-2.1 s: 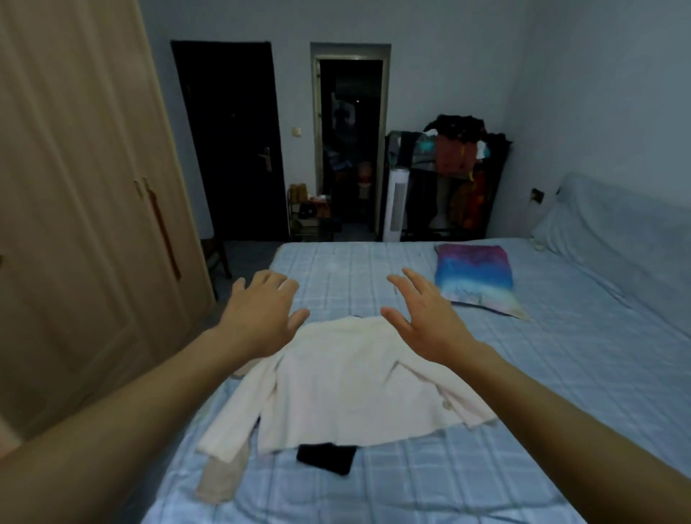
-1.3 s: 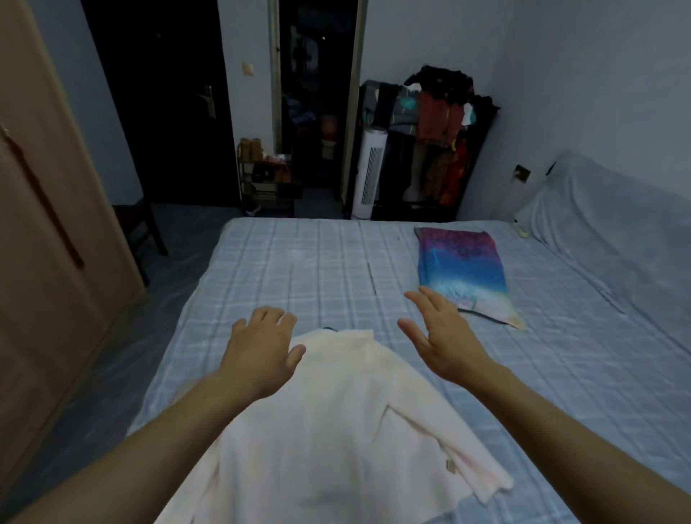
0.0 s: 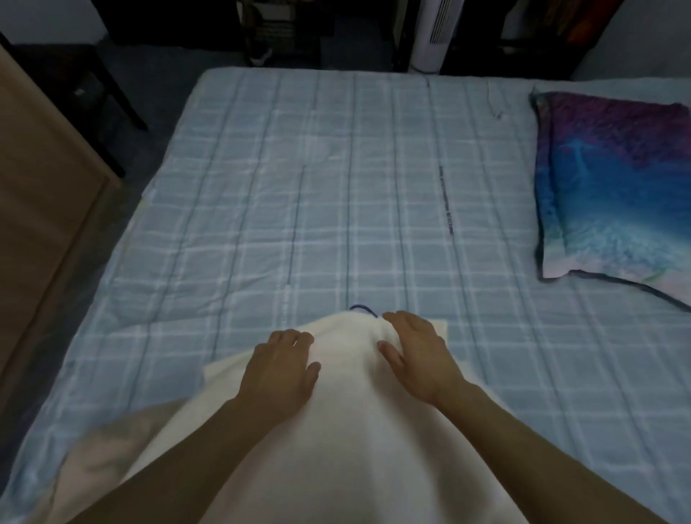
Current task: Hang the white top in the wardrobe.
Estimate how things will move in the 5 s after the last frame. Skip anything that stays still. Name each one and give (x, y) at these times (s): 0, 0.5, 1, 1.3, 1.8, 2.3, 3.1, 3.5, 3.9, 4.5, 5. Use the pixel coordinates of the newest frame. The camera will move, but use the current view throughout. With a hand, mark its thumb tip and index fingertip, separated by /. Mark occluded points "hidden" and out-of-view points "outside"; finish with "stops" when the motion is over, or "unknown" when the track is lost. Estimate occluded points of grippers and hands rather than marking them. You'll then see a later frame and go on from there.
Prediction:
white fluffy top on purple hanger: (345, 459) (341, 465) (343, 454) (344, 462) outside hidden hidden hidden hidden hidden hidden
left hand: (319, 357)/(313, 333) (314, 361)/(315, 346) (299, 365)/(311, 343) (286, 364)/(302, 336) unknown
right hand: (378, 341)/(384, 317) (381, 362)/(379, 349) (397, 363)/(391, 349) (405, 354)/(398, 340) outside unknown

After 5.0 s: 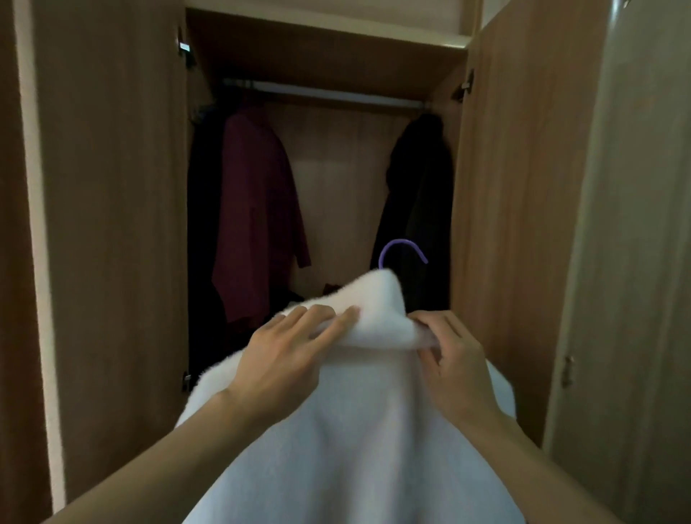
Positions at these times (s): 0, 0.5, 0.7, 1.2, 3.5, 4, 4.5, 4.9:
white fluffy top on purple hanger: (356, 443) (322, 325) (314, 297) (298, 246) (254, 165) (242, 188) stops
left hand: (307, 343)/(346, 307) (298, 245)/(325, 221) (291, 227)/(318, 206) (276, 192)/(300, 178) (269, 138)/(273, 123) (263, 160)/(266, 137) (273, 213)/(259, 194) (255, 227)/(238, 210)
right hand: (414, 341)/(410, 315) (370, 249)/(369, 233) (361, 229)/(359, 215) (334, 196)/(331, 186) (267, 135)/(276, 117) (261, 145)/(269, 131) (275, 207)/(279, 192) (262, 227)/(268, 211)

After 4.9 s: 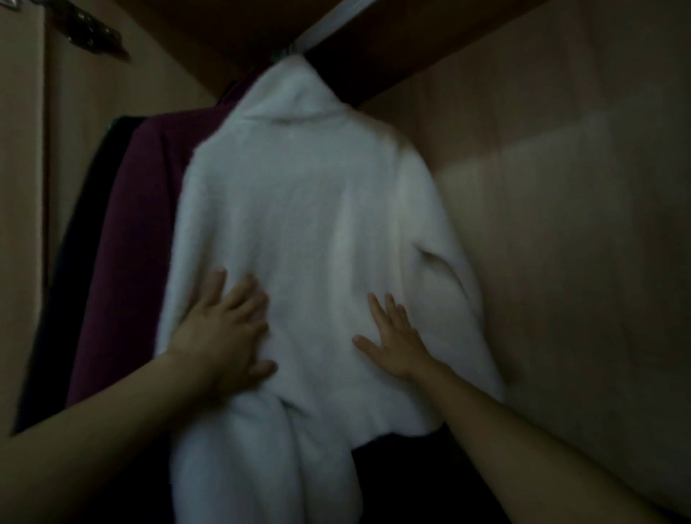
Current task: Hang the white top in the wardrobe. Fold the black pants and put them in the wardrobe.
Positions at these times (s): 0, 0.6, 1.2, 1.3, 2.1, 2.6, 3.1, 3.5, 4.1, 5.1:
white fluffy top on purple hanger: (313, 265) (313, 265) (301, 279) (300, 281) (294, 289) (294, 289) (294, 289) (294, 289) (294, 289) hidden
left hand: (280, 362)/(272, 312) (263, 378)/(265, 378) (190, 440)/(230, 384) (196, 468)/(230, 391) (273, 506)/(268, 413) outside unknown
right hand: (352, 337)/(372, 294) (408, 352)/(405, 349) (365, 415)/(385, 360) (354, 433)/(378, 372) (381, 444)/(394, 379) outside unknown

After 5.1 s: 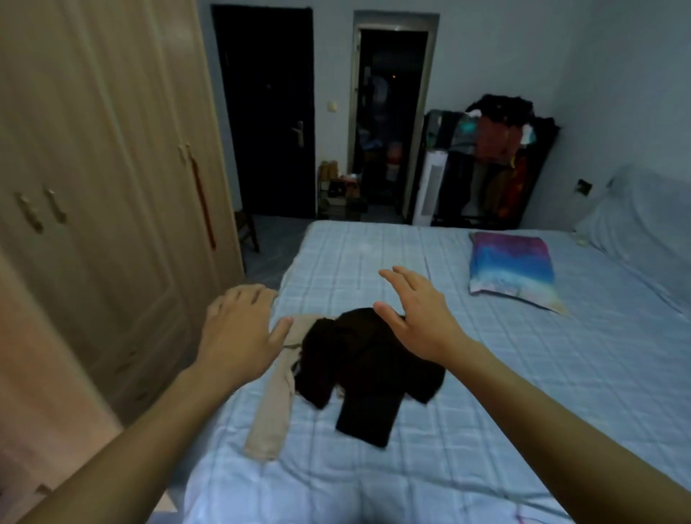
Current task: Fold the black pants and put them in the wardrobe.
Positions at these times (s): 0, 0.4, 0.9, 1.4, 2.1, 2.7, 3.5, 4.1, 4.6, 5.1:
black pants: (370, 362) (370, 362) (370, 362) (370, 362) (370, 362) (375, 360) (386, 330) (384, 291) (403, 297) (482, 267)
left hand: (292, 316)/(274, 296) (394, 313)/(380, 295) (392, 290)/(383, 279) (389, 336)/(381, 321) (384, 398)/(389, 372) (373, 397)/(379, 374) (368, 317)/(378, 308) (361, 238)/(373, 229) (376, 235)/(379, 233) (444, 171)/(465, 156)
right hand: (377, 301)/(384, 269) (471, 307)/(476, 283) (435, 286)/(439, 274) (419, 319)/(422, 308) (411, 403)/(407, 376) (428, 392)/(413, 375) (434, 314)/(425, 302) (447, 220)/(443, 218) (490, 211)/(482, 209) (611, 168)/(605, 160)

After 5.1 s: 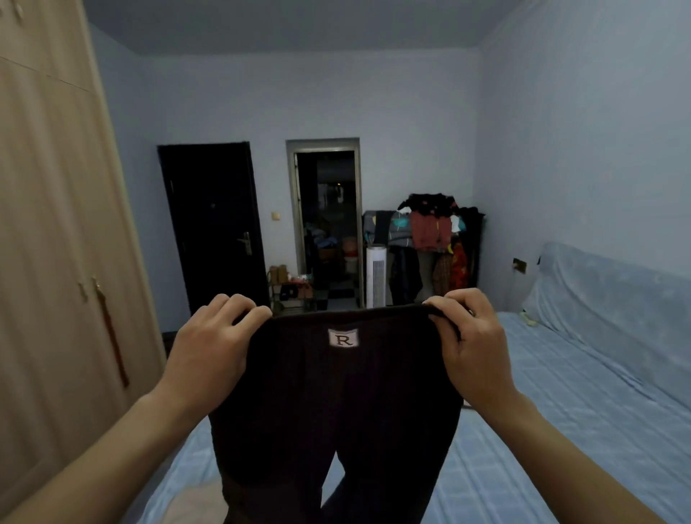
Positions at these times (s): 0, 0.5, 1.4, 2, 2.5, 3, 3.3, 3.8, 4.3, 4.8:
black pants: (338, 443) (336, 462) (266, 433) (359, 398) (352, 414) (347, 386) (350, 385) (361, 400) (365, 395) (363, 386)
left hand: (241, 335)/(261, 315) (208, 258)/(215, 238) outside (281, 265)/(288, 245) (302, 331)/(302, 329) (336, 288)/(330, 283) (341, 301)/(340, 286) (342, 331)/(349, 299) (333, 350)/(321, 300) (346, 342)/(346, 288)
right hand: (438, 312)/(430, 302) (497, 235)/(491, 217) (455, 51)/(441, 12) (424, 250)/(423, 240) (379, 313)/(383, 311) (347, 285)/(353, 282) (339, 288)/(345, 284) (362, 316)/(359, 304) (379, 313)/(369, 301) (385, 302)/(375, 289)

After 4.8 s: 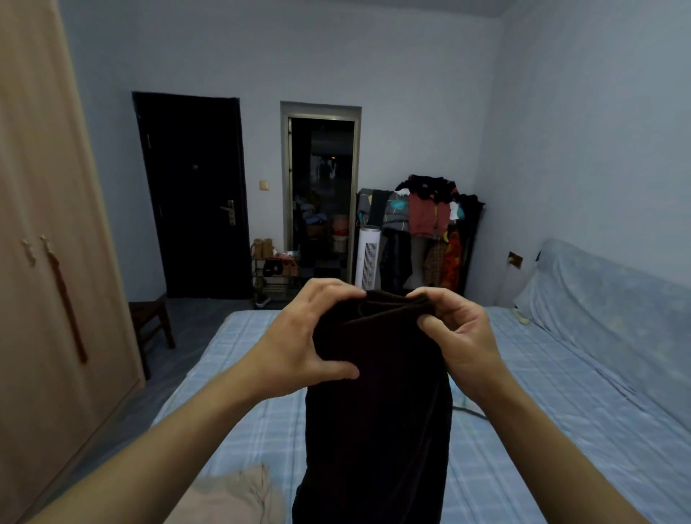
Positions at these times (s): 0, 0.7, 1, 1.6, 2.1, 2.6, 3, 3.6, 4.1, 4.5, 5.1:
black pants: (376, 427) (372, 452) (368, 456) (345, 409) (329, 349) (535, 177) hidden hidden outside (363, 139) (331, 269)
left hand: (361, 372)/(366, 294) (346, 423)/(355, 373) (336, 402)/(324, 372) (340, 300)/(322, 242) (304, 268)/(278, 191) unknown
right hand: (417, 316)/(407, 299) (408, 336)/(397, 318) (411, 339)/(400, 323) (390, 318)/(409, 278) (376, 225)/(392, 190) outside unknown

